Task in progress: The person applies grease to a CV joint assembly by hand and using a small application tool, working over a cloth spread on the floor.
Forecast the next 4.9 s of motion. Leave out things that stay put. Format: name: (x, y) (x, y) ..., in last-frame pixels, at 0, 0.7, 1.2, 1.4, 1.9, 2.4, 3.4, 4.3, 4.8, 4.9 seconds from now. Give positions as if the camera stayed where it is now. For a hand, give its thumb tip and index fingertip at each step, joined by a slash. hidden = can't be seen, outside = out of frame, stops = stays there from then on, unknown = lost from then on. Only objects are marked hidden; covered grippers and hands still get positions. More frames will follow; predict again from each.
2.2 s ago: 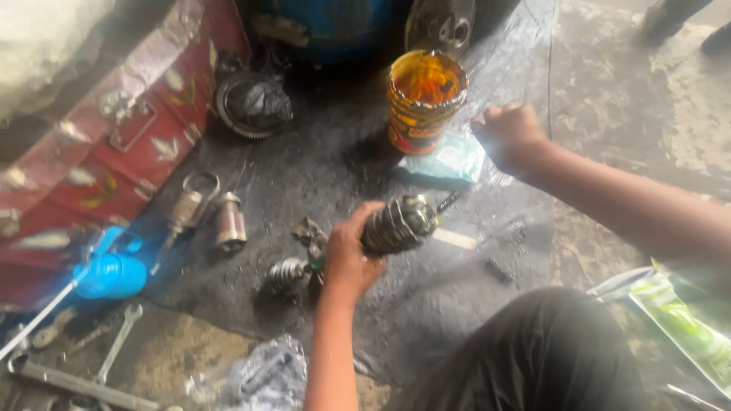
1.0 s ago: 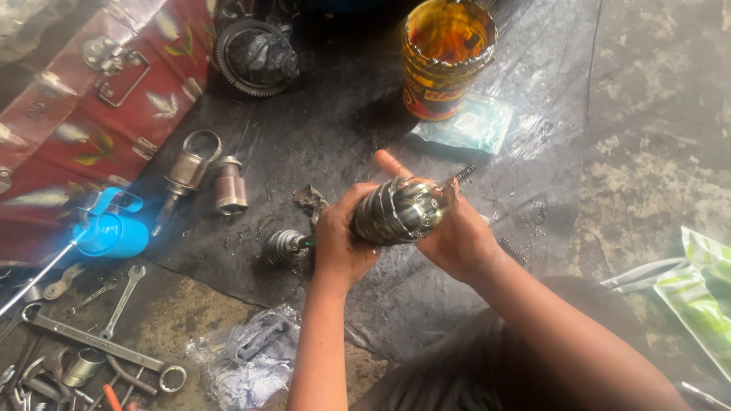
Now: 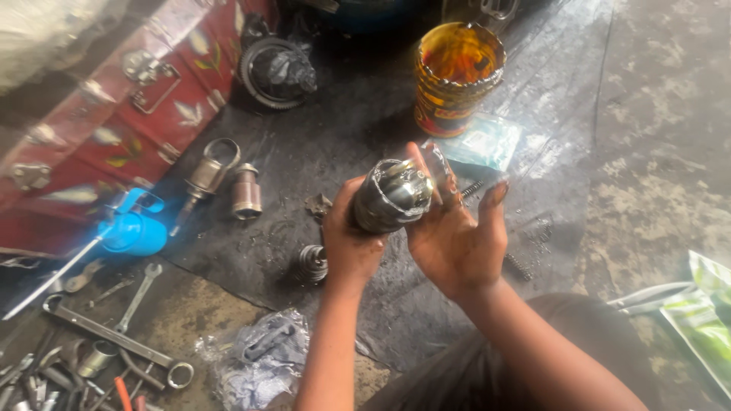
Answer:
CV axle with black rubber boots: (383, 203) (381, 199) (388, 205) (386, 205) (375, 204) (351, 193) (347, 193) (289, 203) (229, 206) (276, 199)
dirty dark rag: (319, 208) (319, 208) (319, 208) (319, 208) (319, 208) (319, 208) (319, 208) (319, 208) (391, 195) (426, 177)
left hand: (387, 215)/(379, 181) (392, 215)/(362, 173) (388, 219)/(364, 187) (387, 216)/(362, 185) (372, 219)/(357, 183) (353, 211)/(335, 178) (350, 203)/(334, 177) (331, 202)/(299, 173) (288, 193)/(264, 178) (319, 196)/(303, 182)
right hand: (509, 187)/(428, 153) (485, 190)/(416, 182) (466, 189)/(422, 201) (459, 193)/(416, 192) (480, 182)/(428, 185) (453, 123)/(468, 132) (545, 124)/(461, 108) (430, 181)/(411, 169) (409, 186)/(401, 180) (439, 152)/(420, 162)

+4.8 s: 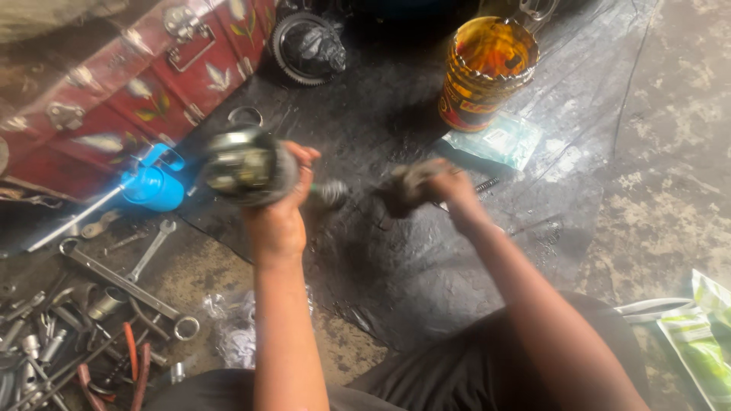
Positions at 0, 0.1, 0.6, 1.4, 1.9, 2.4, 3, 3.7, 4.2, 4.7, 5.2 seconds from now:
CV axle with black rubber boots: (260, 171) (303, 172) (359, 180) (363, 191) (338, 209) (388, 201) (385, 228) (405, 202) (385, 178) (427, 204) (438, 203)
dirty dark rag: (409, 188) (446, 175) (385, 187) (386, 190) (352, 201) (427, 171) (449, 228) (489, 164) (439, 196) (426, 188) (438, 197)
left hand: (317, 167)/(297, 149) (344, 175)/(332, 159) (384, 181)/(386, 162) (387, 193)/(390, 167) (368, 200)/(360, 173) (388, 210)/(380, 168) (423, 276)/(418, 213) (407, 213)/(407, 184) (392, 186)/(381, 153) (417, 234)/(404, 219) (437, 208)/(418, 215)
right hand: (428, 182)/(421, 175) (463, 152)/(443, 159) (419, 147)/(396, 125) (402, 156)/(396, 147) (353, 211)/(335, 178) (424, 157)/(422, 112) (462, 274)/(446, 253) (492, 193)/(561, 136) (472, 176)/(472, 171) (466, 203)/(483, 133) (428, 227)/(446, 164)

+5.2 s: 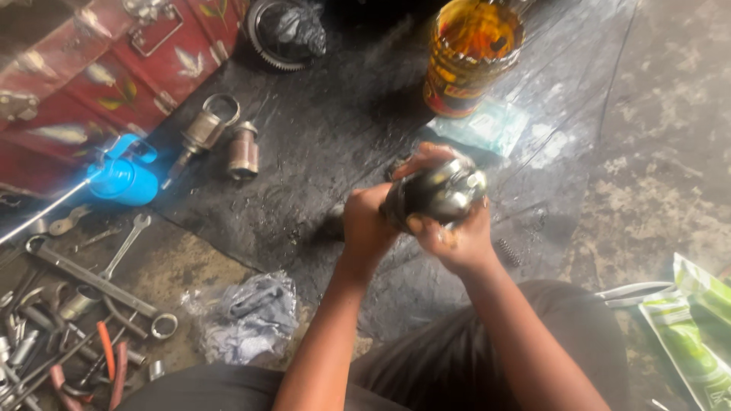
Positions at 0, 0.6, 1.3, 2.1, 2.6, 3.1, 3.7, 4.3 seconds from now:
CV axle with black rubber boots: (423, 196) (394, 227) (419, 180) (358, 127) (308, 109) (344, 92) (356, 116) (262, 127)
dirty dark rag: (418, 190) (426, 204) stops
left hand: (422, 200)/(402, 208) (412, 194)/(414, 182) (421, 187)/(417, 177) (390, 157)/(386, 106) (328, 118)/(328, 98) (296, 92)/(347, 89) (320, 100)/(352, 88) (241, 128)/(266, 111)
right hand: (412, 224)/(430, 155) (379, 267)/(391, 195) (405, 199)/(406, 155) (359, 148)/(360, 119) (318, 132)/(315, 104) (367, 103)/(342, 94) (387, 102)/(356, 98) (293, 114)/(271, 120)

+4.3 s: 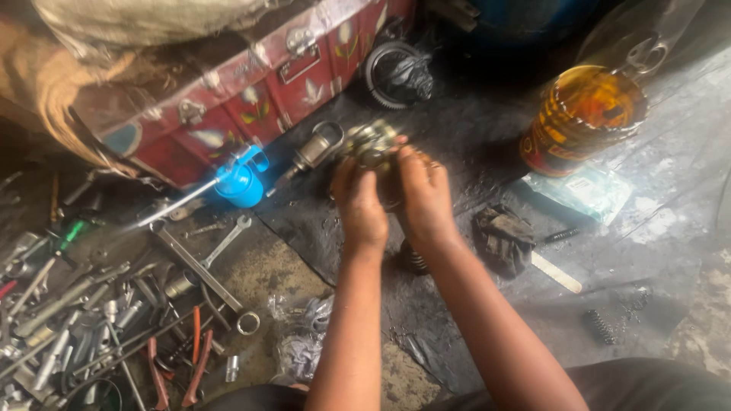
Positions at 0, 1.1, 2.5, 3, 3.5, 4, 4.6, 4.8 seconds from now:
CV axle with black rubber boots: (378, 158) (409, 152) (423, 158) (407, 170) (416, 149) (414, 157) (446, 180) (465, 173)
left hand: (364, 157)/(383, 145) (432, 170)/(423, 136) (438, 182)/(425, 140) (433, 184)/(404, 142) (405, 180)/(396, 137) (435, 200)/(415, 111) (489, 196)/(459, 153) (499, 186)/(463, 148)
right hand: (405, 150)/(385, 153) (442, 140)/(422, 140) (488, 152)/(437, 158) (465, 210)/(421, 181) (425, 207)/(411, 181) (423, 201)/(412, 182) (496, 208)/(458, 187) (512, 210)/(478, 161)

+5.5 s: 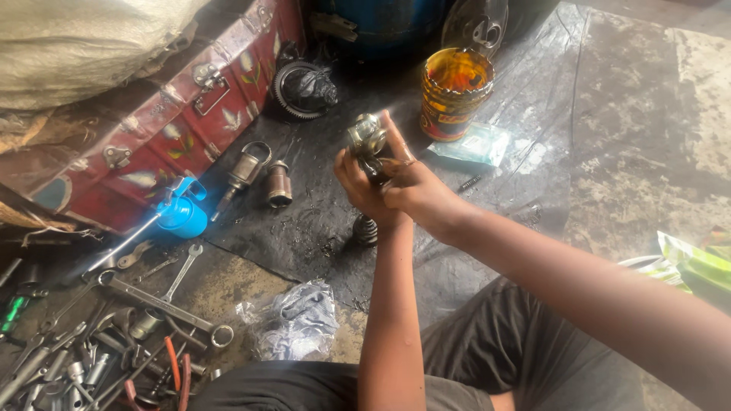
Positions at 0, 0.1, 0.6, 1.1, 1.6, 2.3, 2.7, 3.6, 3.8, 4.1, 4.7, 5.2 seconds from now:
CV axle with black rubber boots: (371, 154) (369, 154) (332, 153) (306, 178) (289, 175) (293, 172) (333, 165) (351, 156) (350, 149) (356, 148) (397, 146) (397, 150)
left hand: (388, 149)/(349, 151) (388, 153)/(349, 151) (370, 154)/(308, 138) (336, 171)/(283, 164) (311, 165)/(265, 163) (321, 161)/(264, 158) (362, 156)/(315, 144) (376, 152)/(338, 150) (383, 147)/(333, 145) (364, 177)/(344, 142) (403, 149)/(394, 139) (421, 145)/(382, 150)
right hand: (391, 204)/(386, 115) (392, 205)/(385, 120) (429, 181)/(416, 159) (471, 142)/(467, 100) (511, 101)/(477, 67) (467, 152)/(458, 124) (418, 149)/(376, 134) (371, 188)/(349, 125) (352, 184)/(354, 116) (359, 163)/(354, 158) (395, 172)/(379, 150) (373, 175)/(374, 173)

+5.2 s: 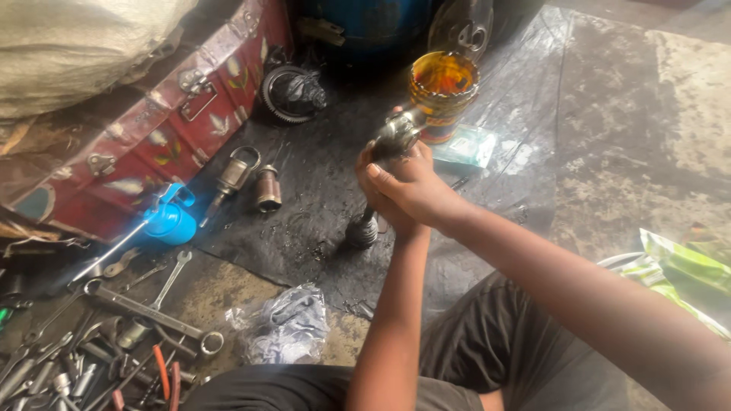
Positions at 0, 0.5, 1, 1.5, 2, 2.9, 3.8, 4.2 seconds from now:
CV axle with black rubber boots: (392, 148) (354, 152) (355, 155) (326, 165) (358, 151) (364, 175) (322, 186) (329, 185)
left hand: (416, 144)/(376, 149) (341, 141)/(365, 141) (376, 144)/(346, 146) (297, 148)/(321, 141) (362, 147)/(352, 144) (321, 171)/(353, 152) (283, 185)/(292, 163) (289, 181)/(310, 166)
right hand: (367, 174)/(369, 172) (351, 180)/(341, 140) (334, 190)/(341, 142) (322, 186)/(318, 139) (352, 175)/(367, 115) (401, 201)/(372, 169) (501, 112)/(481, 69) (497, 102)/(466, 76)

